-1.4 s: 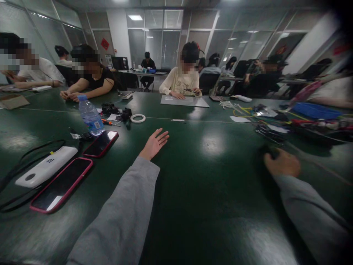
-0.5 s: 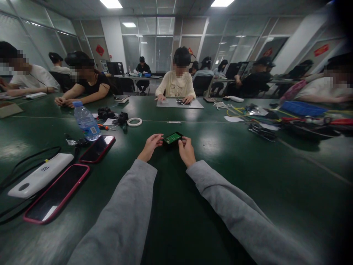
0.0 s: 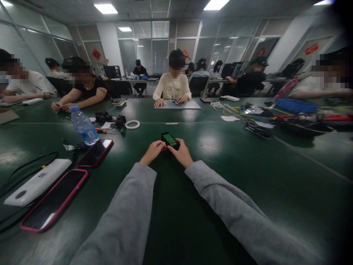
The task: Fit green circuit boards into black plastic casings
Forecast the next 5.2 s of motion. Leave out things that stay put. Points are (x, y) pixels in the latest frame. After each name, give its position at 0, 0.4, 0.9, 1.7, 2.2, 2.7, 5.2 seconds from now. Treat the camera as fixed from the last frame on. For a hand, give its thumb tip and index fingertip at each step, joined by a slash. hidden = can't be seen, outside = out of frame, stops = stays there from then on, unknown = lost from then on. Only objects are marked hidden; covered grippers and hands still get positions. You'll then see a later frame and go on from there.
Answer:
black plastic casing: (170, 141) (168, 145) (168, 145) (174, 142) (182, 145) (177, 151) (237, 139)
green circuit board with small screen: (170, 139) (168, 143) (168, 143) (173, 140) (177, 140) (173, 151) (159, 145)
left hand: (166, 143)/(166, 147) (156, 140)/(157, 137) (158, 141)/(160, 139) (161, 143)/(164, 143) (174, 147)/(171, 148) (171, 138)/(175, 141) (152, 137)/(163, 136)
right hand: (169, 146)/(175, 139) (172, 151)/(172, 140) (172, 151)/(172, 140) (173, 144)/(180, 136) (183, 136)/(183, 137) (179, 135)/(177, 140) (238, 141)/(246, 136)

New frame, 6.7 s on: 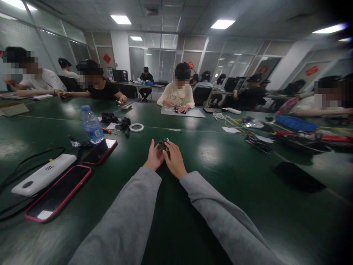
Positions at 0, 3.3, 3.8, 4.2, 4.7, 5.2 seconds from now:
black plastic casing: (299, 177) hidden (172, 146) (176, 143) (163, 145) (166, 147)
green circuit board with small screen: (164, 145) hidden (170, 146) (174, 143) (162, 144) (164, 146)
left hand: (154, 140)/(164, 140) (160, 139)/(163, 137) (163, 140)/(162, 138) (168, 142)/(167, 141) (152, 137)/(163, 140) (155, 136)/(168, 139)

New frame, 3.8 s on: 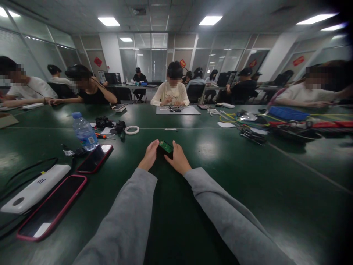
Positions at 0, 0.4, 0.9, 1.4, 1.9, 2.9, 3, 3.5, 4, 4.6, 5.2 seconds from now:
black plastic casing: (166, 148) (169, 145) (157, 148) (159, 149) (162, 151) (169, 145) (169, 145) (170, 144) (162, 149) stops
green circuit board with small screen: (166, 146) (169, 143) (157, 145) (160, 147) (163, 149) (170, 145) (170, 145) (172, 144) (162, 147) hidden hidden
left hand: (159, 142)/(158, 140) (164, 143)/(163, 141) (147, 139)/(159, 141) (150, 138)/(164, 139) (154, 137)/(167, 140) (167, 150)/(165, 141) (167, 150)/(165, 141) (164, 143)/(165, 142) (154, 138)/(165, 143) (160, 141)/(164, 142) (153, 140)/(160, 142)
right hand: (166, 156)/(170, 142) (172, 152)/(172, 142) (160, 156)/(163, 142) (158, 153)/(161, 147) (164, 152)/(166, 148) (171, 148)/(176, 147) (171, 148)/(176, 147) (174, 145)/(175, 145) (163, 149)/(166, 146) (162, 152)/(166, 141) (164, 149)/(168, 140)

